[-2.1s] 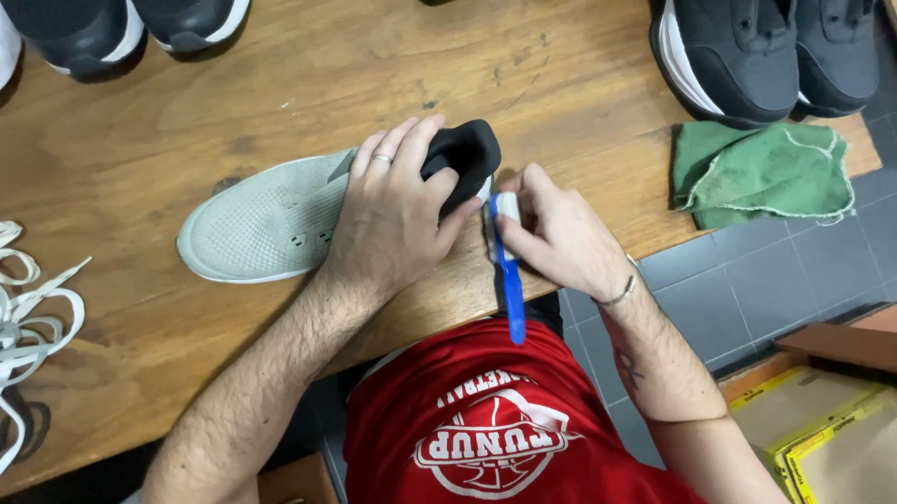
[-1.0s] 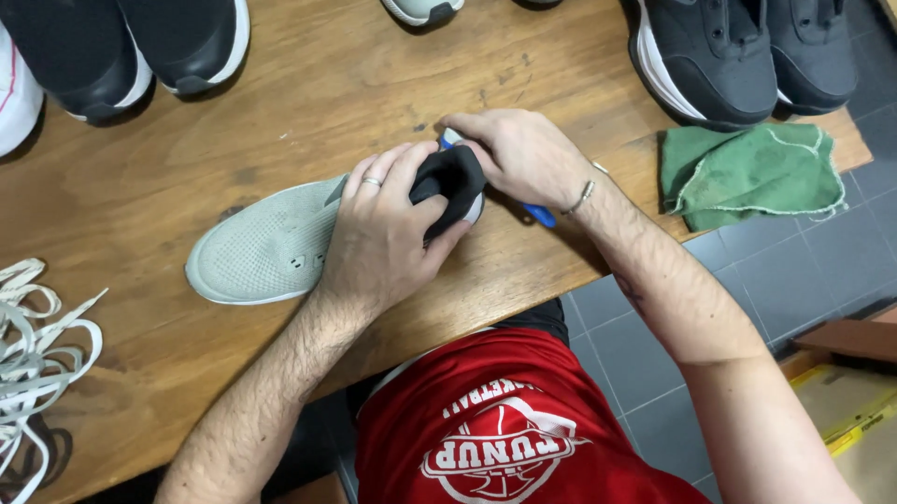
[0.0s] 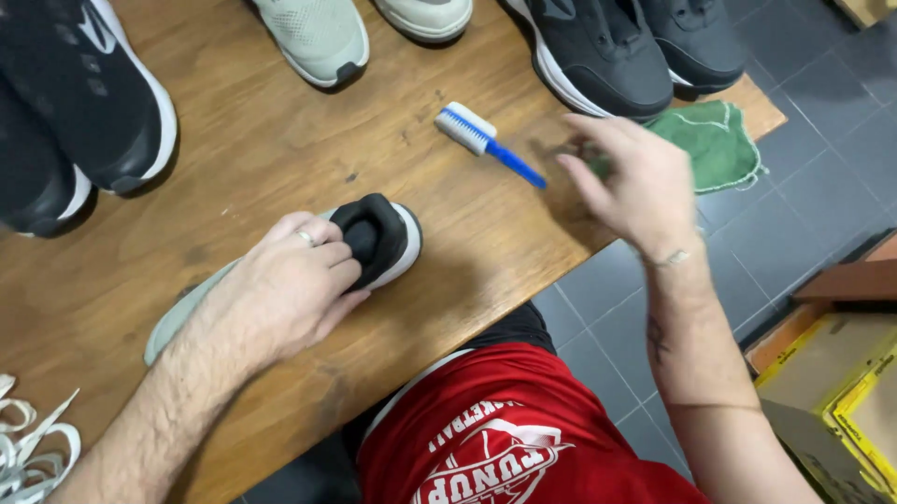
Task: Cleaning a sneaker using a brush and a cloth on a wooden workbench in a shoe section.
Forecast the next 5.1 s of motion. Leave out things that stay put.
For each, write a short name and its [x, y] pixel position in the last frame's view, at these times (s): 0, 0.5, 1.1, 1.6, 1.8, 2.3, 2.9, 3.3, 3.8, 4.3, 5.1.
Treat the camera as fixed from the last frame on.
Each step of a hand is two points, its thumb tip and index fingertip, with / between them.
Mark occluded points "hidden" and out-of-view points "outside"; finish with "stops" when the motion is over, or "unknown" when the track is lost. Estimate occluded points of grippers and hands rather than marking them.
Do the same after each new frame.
light green knit sneaker with black heel: [287, 280] [350, 284] [351, 279] [354, 302] [349, 303] [362, 308] [370, 286] [363, 291] [360, 295] [364, 312] [369, 306]
green cloth: [697, 147] [663, 149] [501, 198] [457, 207] [456, 232] [471, 224] [536, 303] [469, 214] [428, 330] [476, 230] [462, 289]
left hand: [372, 294]/[332, 293] [374, 196]/[320, 221] [382, 191]/[361, 220] [405, 197]/[372, 226] [398, 198]/[366, 230] [416, 205]/[380, 235] [401, 199]/[358, 221] [402, 195]/[371, 235] [390, 198]/[365, 233] [404, 205]/[379, 238] [411, 206]/[381, 240]
right hand: [565, 156]/[564, 122] [653, 185]/[642, 152] [471, 207]/[475, 151] [454, 209]/[424, 181] [444, 245]/[415, 217] [478, 230]/[440, 199] [533, 320]/[506, 263] [472, 234]/[439, 184] [438, 402]/[385, 343] [461, 242]/[429, 225] [465, 366]/[409, 325]

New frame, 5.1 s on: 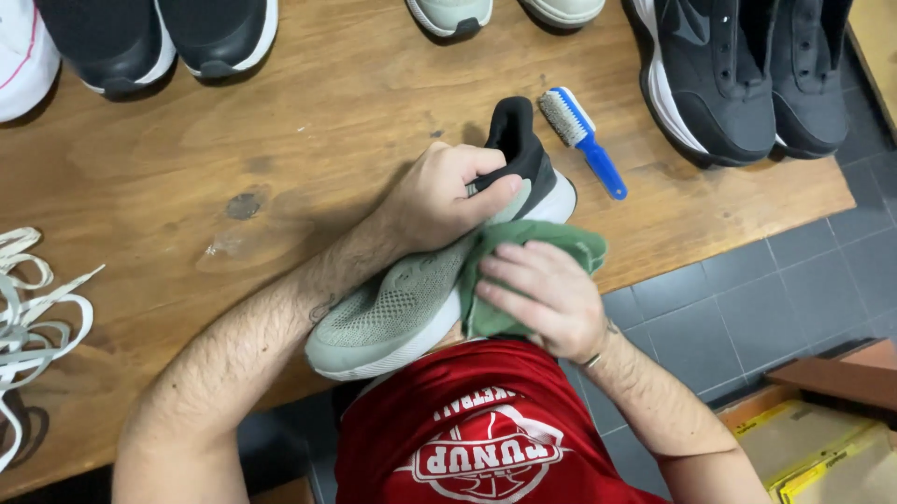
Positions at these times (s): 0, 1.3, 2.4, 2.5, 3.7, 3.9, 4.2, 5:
light green knit sneaker with black heel: [442, 263] [452, 256] [433, 252] [427, 247] [428, 239] [416, 232] [380, 227] [390, 208]
green cloth: [527, 273] [549, 175] [519, 181] [514, 229] [498, 170] [483, 250] [485, 273] [555, 290]
left hand: [518, 175]/[472, 201] [459, 117]/[464, 196] [487, 145]/[430, 178] [480, 141]/[426, 176] [450, 182]/[401, 198] [410, 153]/[373, 192] [371, 137]/[332, 203] [435, 280]/[456, 241]
right hand: [533, 347]/[477, 293] [570, 186]/[529, 155] [529, 210]/[514, 167] [509, 264]/[474, 225] [511, 188]/[483, 151] [480, 268]/[446, 242] [503, 288]/[468, 267] [533, 310]/[503, 282]

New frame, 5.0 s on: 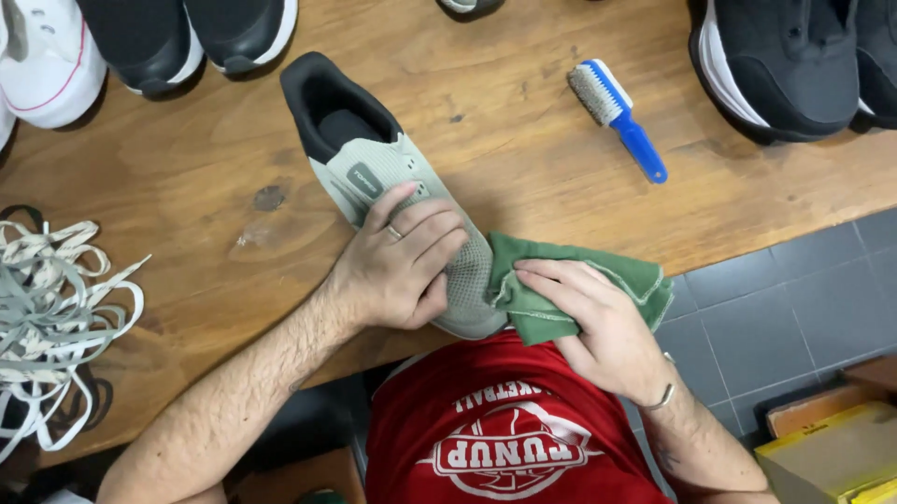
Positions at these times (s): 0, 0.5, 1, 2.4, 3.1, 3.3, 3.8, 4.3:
light green knit sneaker with black heel: [399, 200] [400, 195] [391, 192] [383, 192] [384, 225] [389, 222] [398, 221] [407, 223]
green cloth: [572, 287] [535, 259] [548, 290] [513, 252] [541, 274] [528, 250] [543, 239] [554, 226]
left hand: [445, 274]/[468, 233] [457, 281]/[445, 255] [457, 274]/[444, 250] [473, 242]/[452, 236] [388, 220]/[325, 157] [377, 266]/[342, 169] [393, 253]/[370, 146] [400, 173]/[409, 169]
right hand: [548, 308]/[516, 277] [520, 265]/[493, 238] [542, 306]/[517, 295] [527, 251]/[502, 210] [531, 298]/[519, 261] [533, 269]/[523, 231] [549, 265]/[541, 216] [566, 249]/[557, 203]

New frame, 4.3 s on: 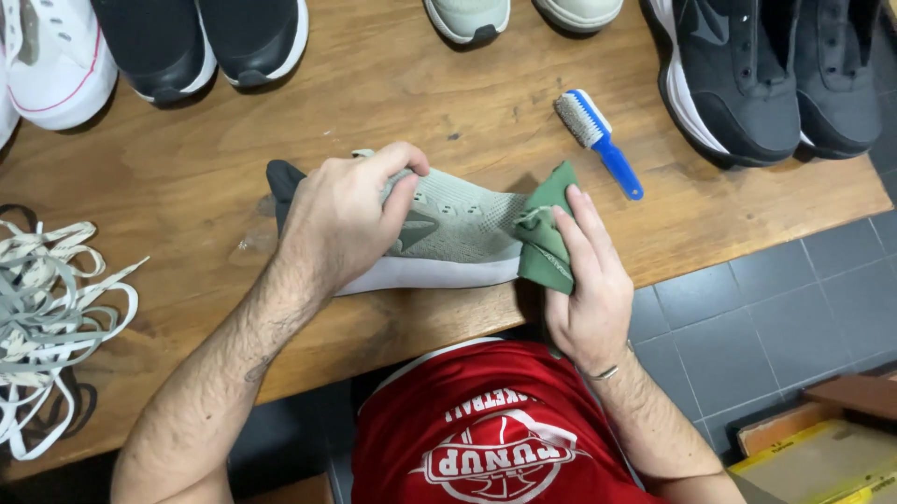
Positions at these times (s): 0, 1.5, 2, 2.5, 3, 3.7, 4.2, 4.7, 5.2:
light green knit sneaker with black heel: [416, 227] [428, 213] [429, 225] [421, 214] [463, 192] [482, 199] [465, 199] [480, 199] [469, 197]
green cloth: [551, 231] [581, 218] [594, 259] [558, 245] [568, 202] [456, 283] [553, 209] [420, 316] [477, 285]
left hand: [412, 180]/[419, 177] [423, 165]/[408, 166] [428, 160]/[409, 164] [408, 204]/[368, 135] [448, 172]/[379, 189] [445, 186]/[388, 214] [441, 181]/[384, 225] [450, 191]/[401, 216] [442, 185]/[388, 222]
right hand: [562, 252]/[554, 209] [580, 194]/[559, 185] [603, 256]/[584, 217] [568, 267]/[554, 228] [574, 223]/[568, 183] [457, 343]/[423, 272] [560, 226]/[554, 192] [403, 340]/[377, 314] [458, 327]/[425, 294]

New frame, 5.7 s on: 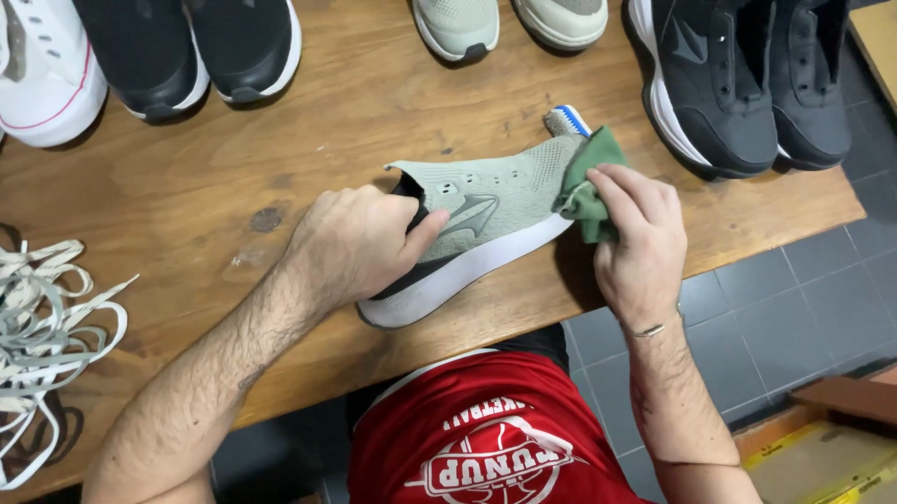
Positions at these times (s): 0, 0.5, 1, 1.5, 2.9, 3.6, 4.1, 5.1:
light green knit sneaker with black heel: [469, 224] [470, 221] [472, 222] [474, 223] [460, 225] [476, 225] [471, 207] [465, 203]
green cloth: [591, 185] [605, 182] [503, 282] [416, 360] [509, 295] [392, 350] [532, 316] [438, 335]
left hand: [445, 206]/[383, 246] [444, 200]/[384, 247] [447, 209]/[390, 242] [433, 222]/[416, 231] [437, 205]/[406, 242] [461, 219]/[425, 236] [472, 232]/[456, 242] [469, 250]/[424, 277]
right hand: [616, 197]/[589, 174] [630, 175]/[603, 150] [511, 290]/[484, 253] [422, 395]/[374, 365] [503, 279]/[492, 265] [388, 378]/[370, 341] [533, 318]/[517, 294] [438, 369]/[425, 326]

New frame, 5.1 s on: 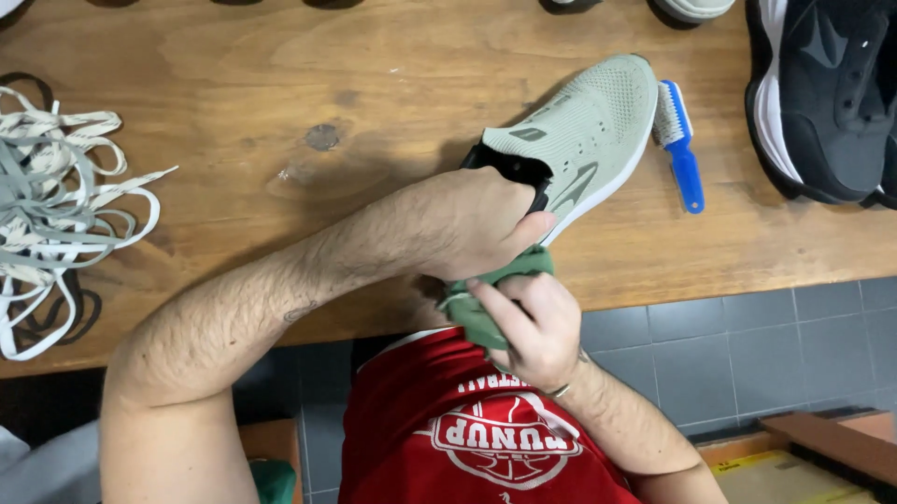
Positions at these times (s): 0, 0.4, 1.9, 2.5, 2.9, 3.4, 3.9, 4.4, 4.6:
light green knit sneaker with black heel: [561, 161] [563, 167] [526, 153] [522, 149] [519, 138] [534, 135] [528, 148] [510, 130] [510, 125]
green cloth: [491, 297] [532, 283] [603, 123] [586, 145] [551, 245] [565, 262] [548, 281] [690, 245] [846, 144]
left hand: [555, 213]/[491, 233] [556, 224]/[480, 236] [502, 250]/[451, 208] [551, 233]/[501, 223] [543, 189]/[477, 212] [537, 174]/[464, 211] [526, 189]/[458, 207] [523, 171]/[457, 193] [532, 171]/[462, 200]
right hand: [486, 332]/[476, 285] [518, 291]/[513, 262] [624, 97]/[612, 83] [589, 177]/[576, 123] [536, 260]/[525, 221] [522, 330]/[485, 271] [488, 324]/[459, 300] [699, 288]/[664, 249] [846, 163]/[810, 141]

